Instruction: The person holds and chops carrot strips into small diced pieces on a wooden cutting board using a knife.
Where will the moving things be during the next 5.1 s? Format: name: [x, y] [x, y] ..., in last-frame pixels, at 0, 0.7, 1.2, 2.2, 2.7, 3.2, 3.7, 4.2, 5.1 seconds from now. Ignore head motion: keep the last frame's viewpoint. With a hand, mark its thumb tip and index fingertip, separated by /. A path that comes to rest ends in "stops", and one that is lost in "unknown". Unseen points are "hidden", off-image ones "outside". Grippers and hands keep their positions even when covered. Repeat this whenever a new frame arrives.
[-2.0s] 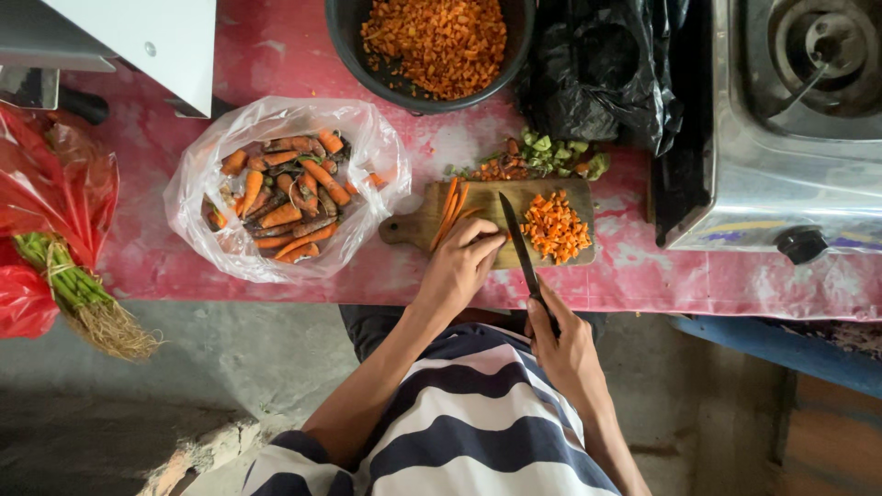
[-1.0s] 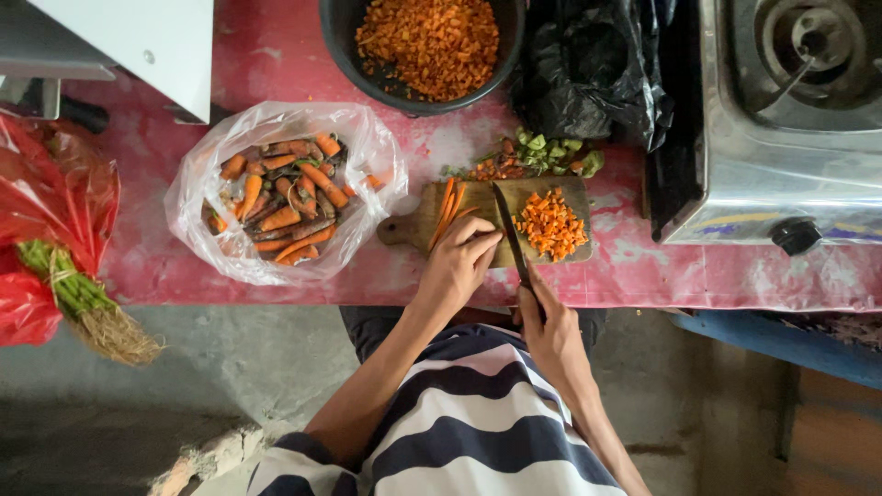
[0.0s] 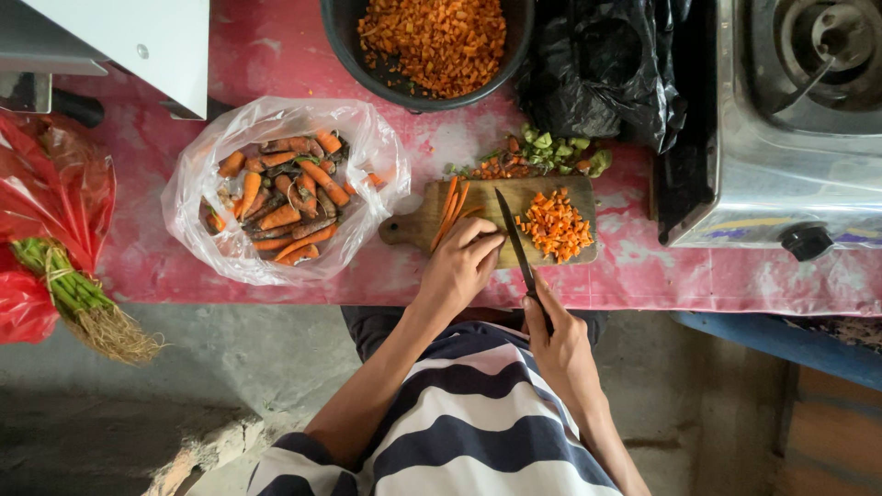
black kitchen knife: [522, 258] [530, 256] [526, 259] [539, 258] [520, 269] [535, 269] [534, 283] [528, 270] [530, 269]
thin carrot strip: [469, 212] [469, 212] [469, 212] [469, 212] [471, 206] [479, 215] [497, 229] [500, 231] [499, 238]
left hand: [495, 248]/[501, 238] [497, 248]/[502, 235] [495, 248]/[501, 237] [503, 243]/[505, 234] [473, 227]/[470, 208] [473, 242]/[481, 223] [475, 255]/[496, 232] stops
right hand: [528, 304]/[534, 274] [536, 301]/[543, 272] [533, 304]/[536, 271] [540, 304]/[549, 275] [533, 314]/[536, 283] [544, 319]/[547, 280] [541, 341]/[549, 297] [532, 321]/[540, 280] [532, 318]/[541, 280]

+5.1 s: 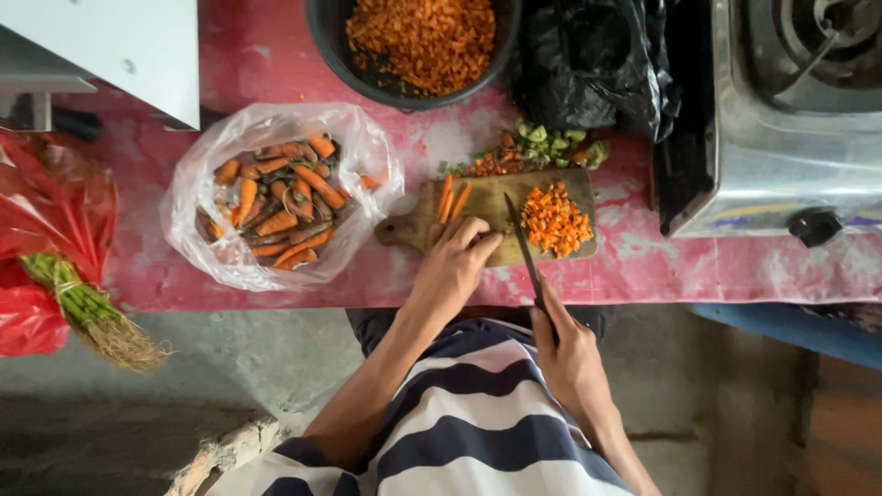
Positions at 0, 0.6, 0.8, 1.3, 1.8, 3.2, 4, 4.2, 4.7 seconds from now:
black kitchen knife: [531, 265] [514, 261] [522, 261] [515, 263] stops
right hand: [534, 314]/[543, 275] [520, 305]/[528, 267] [528, 310]/[534, 273] [520, 308]/[528, 271] stops

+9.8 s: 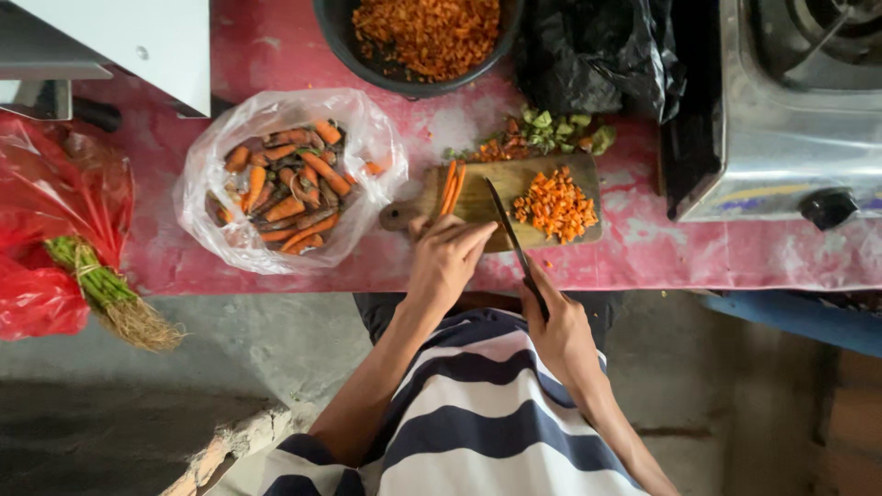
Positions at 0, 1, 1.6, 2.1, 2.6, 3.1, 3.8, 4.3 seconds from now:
black kitchen knife: [517, 248] [528, 250] [524, 255] [529, 251] [522, 241] [533, 248] [552, 259] [556, 246]
left hand: [489, 240]/[495, 229] [495, 241]/[497, 225] [493, 239]/[500, 230] [495, 238]/[501, 229] [498, 238]/[503, 228] [493, 247]/[489, 232] [534, 348]/[481, 300] [538, 321]/[514, 278]
right hand: [528, 296]/[532, 259] [533, 295]/[541, 261] [533, 300]/[541, 263] [537, 300]/[546, 265] [531, 290]/[536, 253] [541, 297]/[547, 265] [560, 304]/[556, 311] [559, 295]/[563, 269]

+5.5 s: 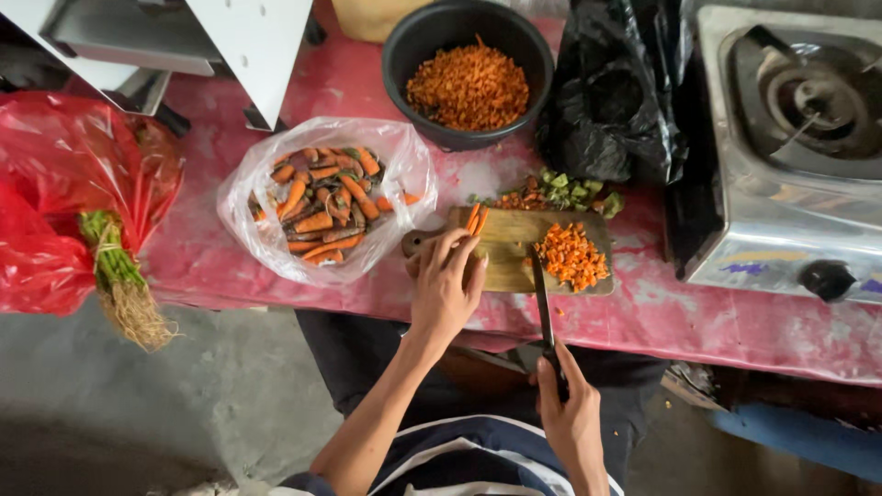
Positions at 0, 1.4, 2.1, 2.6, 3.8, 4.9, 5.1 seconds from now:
black kitchen knife: [544, 316] [549, 286] [541, 289] [544, 288] [542, 291] [528, 275] [537, 290]
thin carrot strip: [481, 223] [486, 227] [488, 242] [497, 263] [512, 253] stops
left hand: [485, 263]/[475, 237] [474, 252]/[475, 227] [481, 258]/[483, 242] [489, 269]/[487, 263] [503, 263]/[504, 254] stops
right hand: [542, 366]/[551, 339] [546, 332]/[548, 314] [535, 337]/[548, 305] [539, 339]/[550, 311] [540, 340]/[554, 310] [527, 321]/[542, 289] [536, 341]/[550, 308]

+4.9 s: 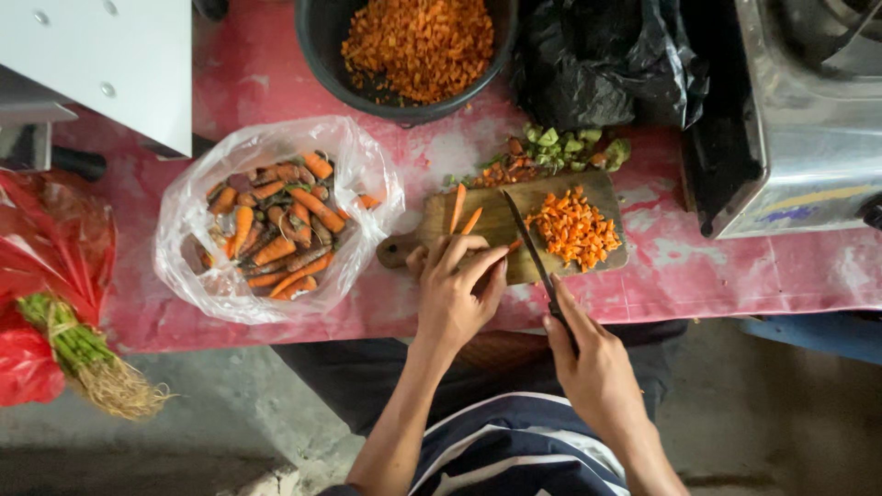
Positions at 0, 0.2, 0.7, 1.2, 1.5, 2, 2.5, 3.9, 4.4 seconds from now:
black kitchen knife: [540, 267] [556, 277] [547, 264] [538, 263] [529, 266] [526, 267] [520, 268] [540, 269] [544, 271]
right hand: [550, 322]/[560, 279] [565, 338]/[575, 293] [562, 320]/[567, 274] [556, 321]/[560, 276] [540, 320]/[546, 276] [538, 321]/[545, 280] [537, 327]/[543, 279] [550, 333]/[558, 281] [560, 334]/[565, 285]

